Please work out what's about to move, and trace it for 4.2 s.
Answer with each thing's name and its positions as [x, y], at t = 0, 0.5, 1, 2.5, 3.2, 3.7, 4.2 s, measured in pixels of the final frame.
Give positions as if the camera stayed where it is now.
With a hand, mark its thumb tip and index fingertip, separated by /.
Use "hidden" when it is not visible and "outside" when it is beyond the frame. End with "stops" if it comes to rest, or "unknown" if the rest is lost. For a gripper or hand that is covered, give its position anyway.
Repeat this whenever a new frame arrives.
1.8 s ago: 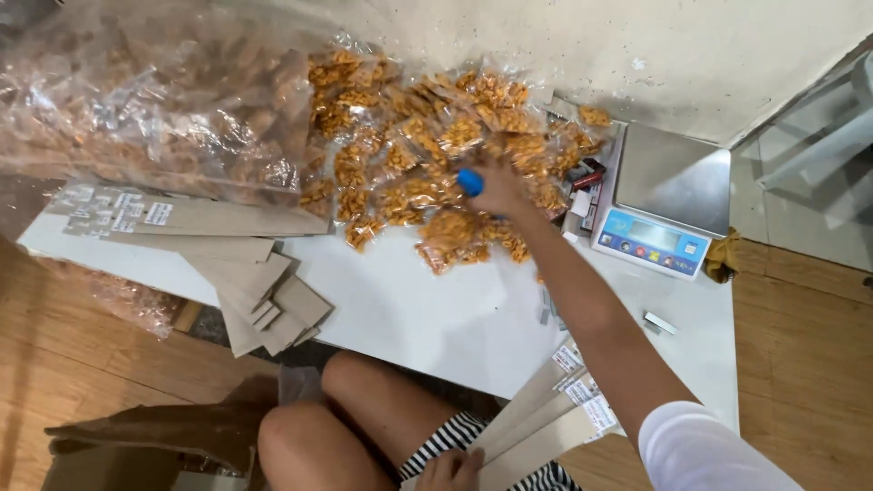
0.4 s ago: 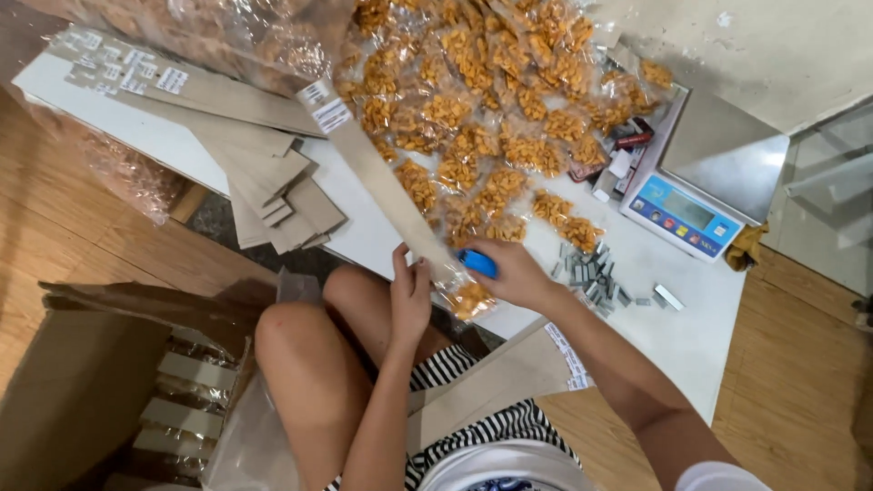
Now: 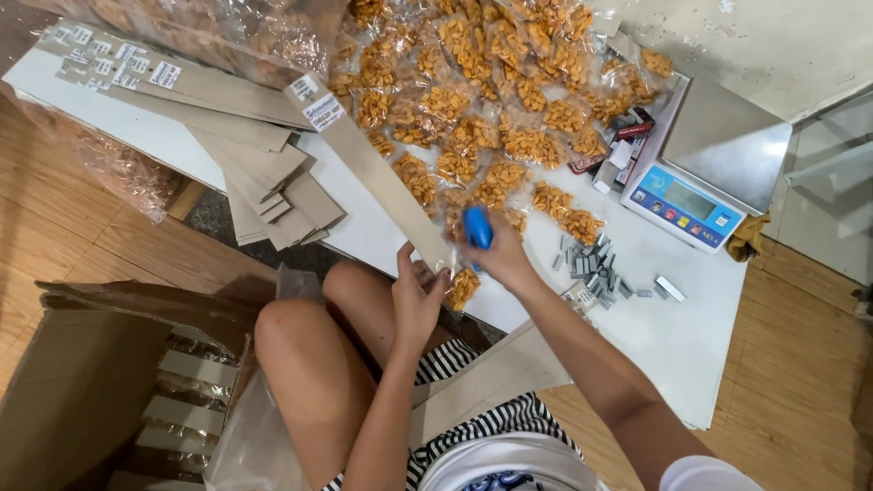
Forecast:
blue stapler: [477, 228] [467, 217] [534, 225] [505, 240] [456, 202] [513, 201] [461, 216]
labeled cardboard strip: [375, 177] [397, 174] [403, 182] [413, 195] [429, 211] [423, 229] [419, 225]
small orange snack packet: [462, 288] [474, 297] [461, 282] [478, 308] [481, 309] [488, 320] [492, 320]
small orange snack packet: [510, 218] [510, 218] [501, 223] [473, 293] [478, 302] [481, 308] [485, 308]
small orange snack packet: hidden hidden hidden hidden hidden [465, 227] [467, 278]
left hand: [444, 273]/[414, 245] [462, 271]/[439, 246] [435, 248]/[425, 230] [422, 255]/[438, 244] [453, 279]/[438, 254] [428, 263]/[429, 251] [443, 268]/[435, 252]
right hand: [456, 252]/[469, 220] [452, 211]/[458, 235] [521, 225]/[521, 208] [482, 259]/[485, 234] [442, 190]/[443, 210] [483, 233]/[493, 205] [445, 237]/[451, 205]

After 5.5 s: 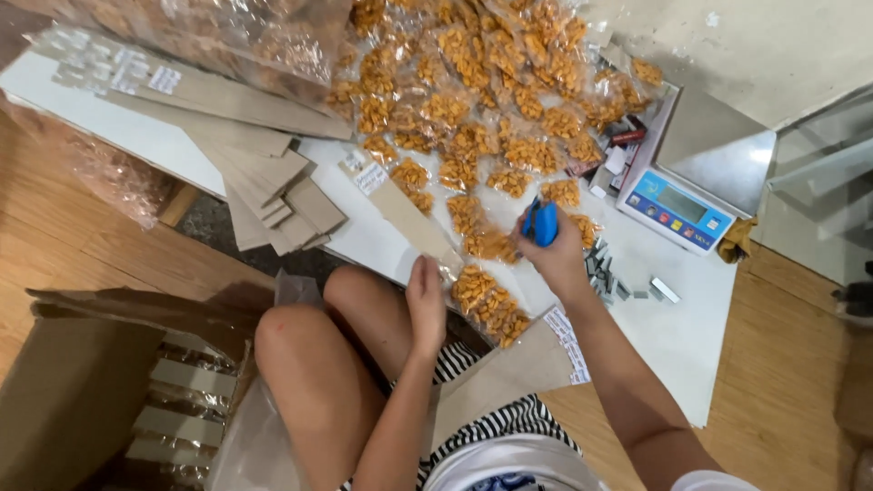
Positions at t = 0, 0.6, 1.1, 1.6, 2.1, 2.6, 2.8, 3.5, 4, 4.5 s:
blue stapler: [542, 222] [451, 219] [511, 206] [470, 223] [452, 208] [520, 249] [526, 230] [430, 203] [445, 207] [500, 197]
labeled cardboard strip: [431, 243] [432, 245] [444, 251] [443, 250] [445, 254] [440, 262] [440, 260] [436, 265] [438, 273] [447, 272]
small orange snack packet: [510, 329] [503, 333] [521, 336] [523, 338] [526, 339] [529, 340] [530, 340] [532, 337] [533, 334] [540, 341]
small orange snack packet: [501, 318] [507, 321] [512, 323] [513, 327] [516, 328] [518, 330] [519, 329] hidden hidden hidden
small orange snack packet: [475, 289] [484, 297] [493, 303] [496, 308] [497, 309] [498, 310] [497, 311] hidden hidden hidden
small orange snack packet: [492, 245] [469, 287] [476, 285] [483, 295] [482, 297] [481, 298] [481, 299] hidden hidden hidden
small orange snack packet: hidden hidden [479, 240] [469, 280] [469, 292] [465, 286] [463, 286] hidden hidden hidden
small orange snack packet: hidden hidden hidden hidden [492, 237] [487, 239] [501, 265] [460, 292] [452, 284] [460, 285]
small orange snack packet: hidden hidden hidden hidden hidden hidden hidden hidden [422, 202] [455, 208]
left hand: [430, 259]/[421, 256] [444, 272]/[431, 261] [450, 271]/[450, 279] [438, 267]/[438, 254] [448, 273]/[438, 264] [435, 263]/[421, 256] [409, 267]/[416, 258] [435, 271]/[421, 262] [424, 280]/[423, 279] [435, 270]/[422, 254]
right hand: [511, 238]/[523, 219] [438, 196]/[438, 209] [492, 222]/[509, 201] [463, 250]/[462, 219] [437, 199]/[437, 222] [524, 253]/[515, 236] [498, 258]/[502, 234] [417, 202]/[421, 222] [432, 226]/[438, 200] [470, 214]/[489, 196]

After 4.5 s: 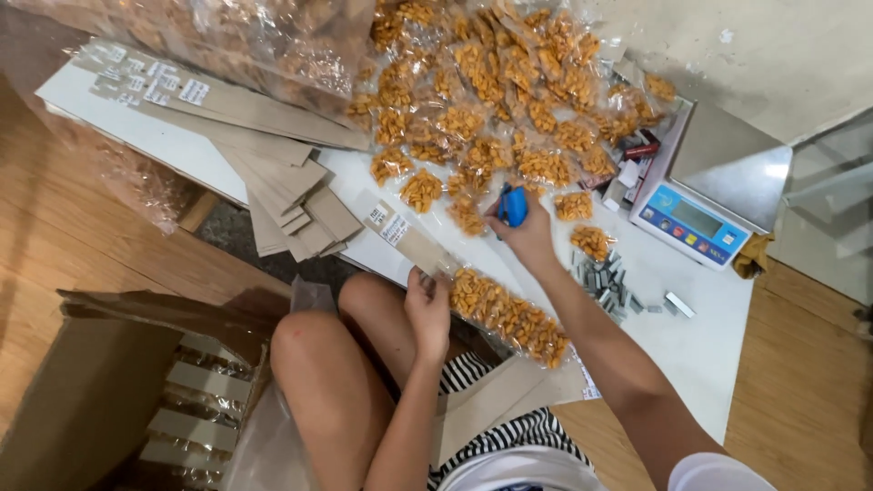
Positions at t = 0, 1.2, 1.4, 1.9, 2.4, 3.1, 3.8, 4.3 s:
blue stapler: [513, 206] [447, 224] [487, 233] [443, 203] [451, 197] [440, 250] [426, 212] [489, 250]
labeled cardboard strip: [458, 278] [460, 277] [462, 276] [464, 279] [466, 280] [482, 283] [453, 271] outside
small orange snack packet: [468, 215] [462, 278] [461, 280] hidden hidden hidden hidden hidden
small orange snack packet: [420, 190] [430, 194] [455, 223] [458, 272] [462, 275] hidden hidden hidden
left hand: [446, 276]/[433, 260] [432, 273]/[431, 268] [431, 268]/[424, 259] [427, 269]/[420, 255] [431, 273]/[429, 268] [426, 261]/[426, 244] [438, 272]/[422, 260] outside
right hand: [483, 222]/[502, 204] [455, 223]/[450, 210] [484, 241]/[477, 219] [428, 222]/[437, 201] [427, 207]/[442, 204] [457, 254]/[427, 238] [413, 190]/[406, 208] [489, 212]/[472, 231]

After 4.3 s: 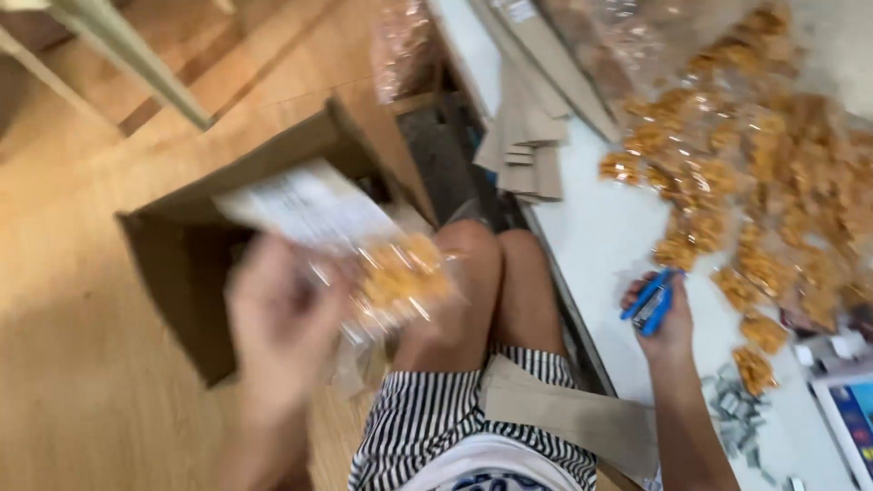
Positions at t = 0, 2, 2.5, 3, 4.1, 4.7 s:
blue stapler: [651, 301] [765, 176] [660, 281] [666, 320] [651, 296] [691, 339]
labeled cardboard strip: hidden [507, 199] [595, 193] [611, 198] [618, 206] [622, 208]
small orange snack packet: hidden hidden [653, 309] [612, 327] [603, 336] [597, 330]
left hand: [346, 263]/[346, 278] [518, 328]/[509, 286] [578, 273]/[574, 255] [603, 274]/[604, 254] [611, 300]/[607, 272] [608, 285]/[608, 259]
right hand: [681, 271]/[649, 275] [731, 194]/[766, 150] [641, 281]/[658, 260] [632, 318]/[657, 304] [641, 312]/[662, 293] [675, 338]/[691, 321]

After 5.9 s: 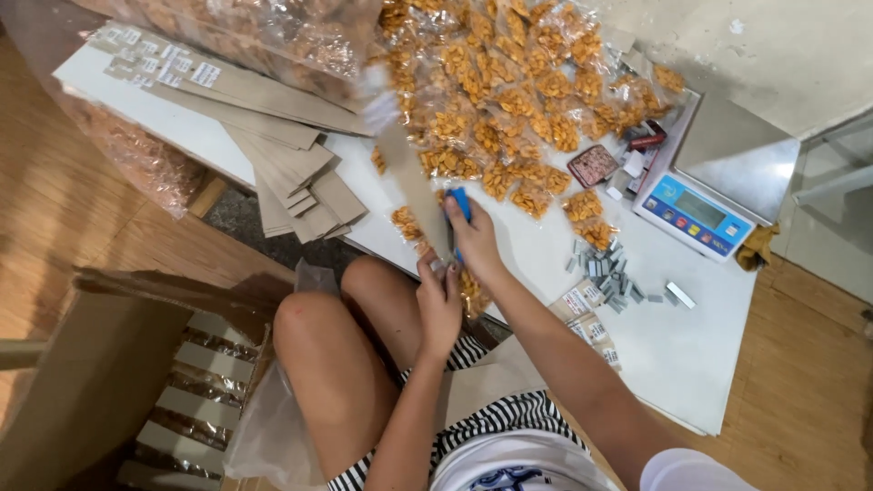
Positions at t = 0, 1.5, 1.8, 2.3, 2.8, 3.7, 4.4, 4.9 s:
blue stapler: [458, 211] [502, 262] [498, 263] [480, 271] [528, 238] [485, 222] [474, 203] [461, 218]
labeled cardboard strip: [413, 185] [431, 185] [431, 185] [431, 185] [431, 181] [414, 169] [457, 169] [388, 201]
small orange snack packet: [472, 303] hidden hidden hidden [482, 280] [477, 283] [480, 296] [473, 298]
small orange snack packet: [469, 286] [497, 252] [497, 252] [497, 252] [497, 252] [477, 263] [473, 276] [470, 283]
left hand: [451, 267]/[437, 253] [463, 287]/[479, 278] [463, 286]/[477, 276] [463, 279]/[472, 268] [462, 246]/[449, 237] [461, 252]/[445, 232] [464, 263]/[455, 250] [444, 266]/[444, 259]
right hand: [448, 198]/[445, 204] [475, 312]/[469, 302] [474, 308]/[471, 302] [505, 281]/[507, 270] [521, 217]/[514, 218] [471, 245]/[473, 207] [461, 189]/[456, 211] [441, 229]/[456, 205]

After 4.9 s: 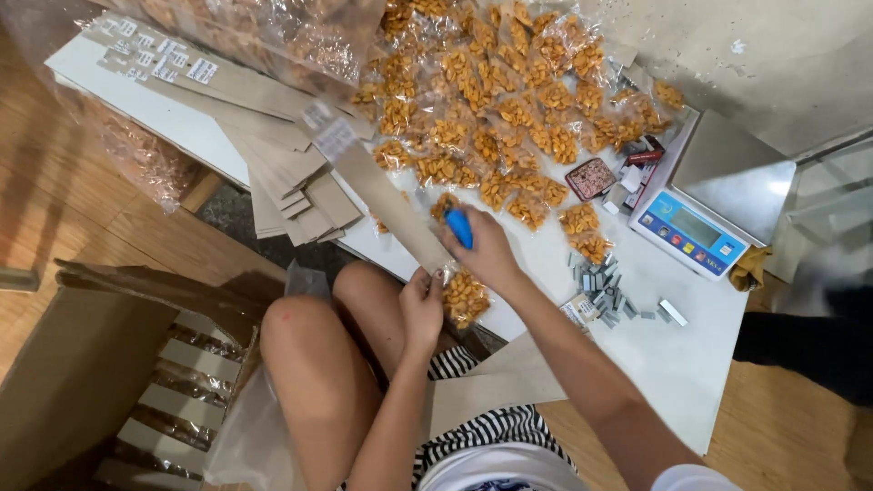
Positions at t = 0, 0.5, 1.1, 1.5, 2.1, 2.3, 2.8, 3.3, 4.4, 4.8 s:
blue stapler: [458, 226] [523, 235] [469, 221] [458, 212] [489, 226] [465, 217] [417, 215] [513, 233] [443, 199] [490, 219]
labeled cardboard strip: [386, 205] [402, 209] [419, 204] [429, 228] [406, 223] [418, 219] [407, 240] [418, 244] [435, 255] [433, 247]
small orange snack packet: [467, 307] [472, 314] [478, 319] [487, 319] [486, 315] [490, 319] [498, 324] [505, 328] [515, 338] [511, 336]
small orange snack packet: [445, 209] [473, 278] [473, 290] [469, 290] [472, 294] [475, 295] hidden hidden hidden hidden
small orange snack packet: [387, 214] [387, 214] [387, 214] [387, 214] [387, 214] [387, 214] [425, 230] [467, 249] [472, 282] hidden
small orange snack packet: hidden hidden hidden hidden hidden hidden [433, 170] [433, 170] [440, 174] [466, 277]
left hand: [439, 274]/[440, 266] [441, 269]/[440, 256] [450, 272]/[441, 263] [443, 274]/[441, 263] [412, 265]/[430, 252] [445, 270]/[435, 257] [435, 278]/[418, 265] [432, 257]/[423, 256] [443, 273]/[443, 270] [409, 261]/[425, 248]
right hand: [437, 236]/[454, 212] [491, 265]/[501, 234] [458, 205]/[460, 199] [438, 218]/[452, 213] [474, 262]/[476, 233] [452, 248]/[457, 213] [404, 223]/[409, 218] [488, 247]/[491, 226] [457, 199]/[451, 184] [472, 245]/[475, 212]

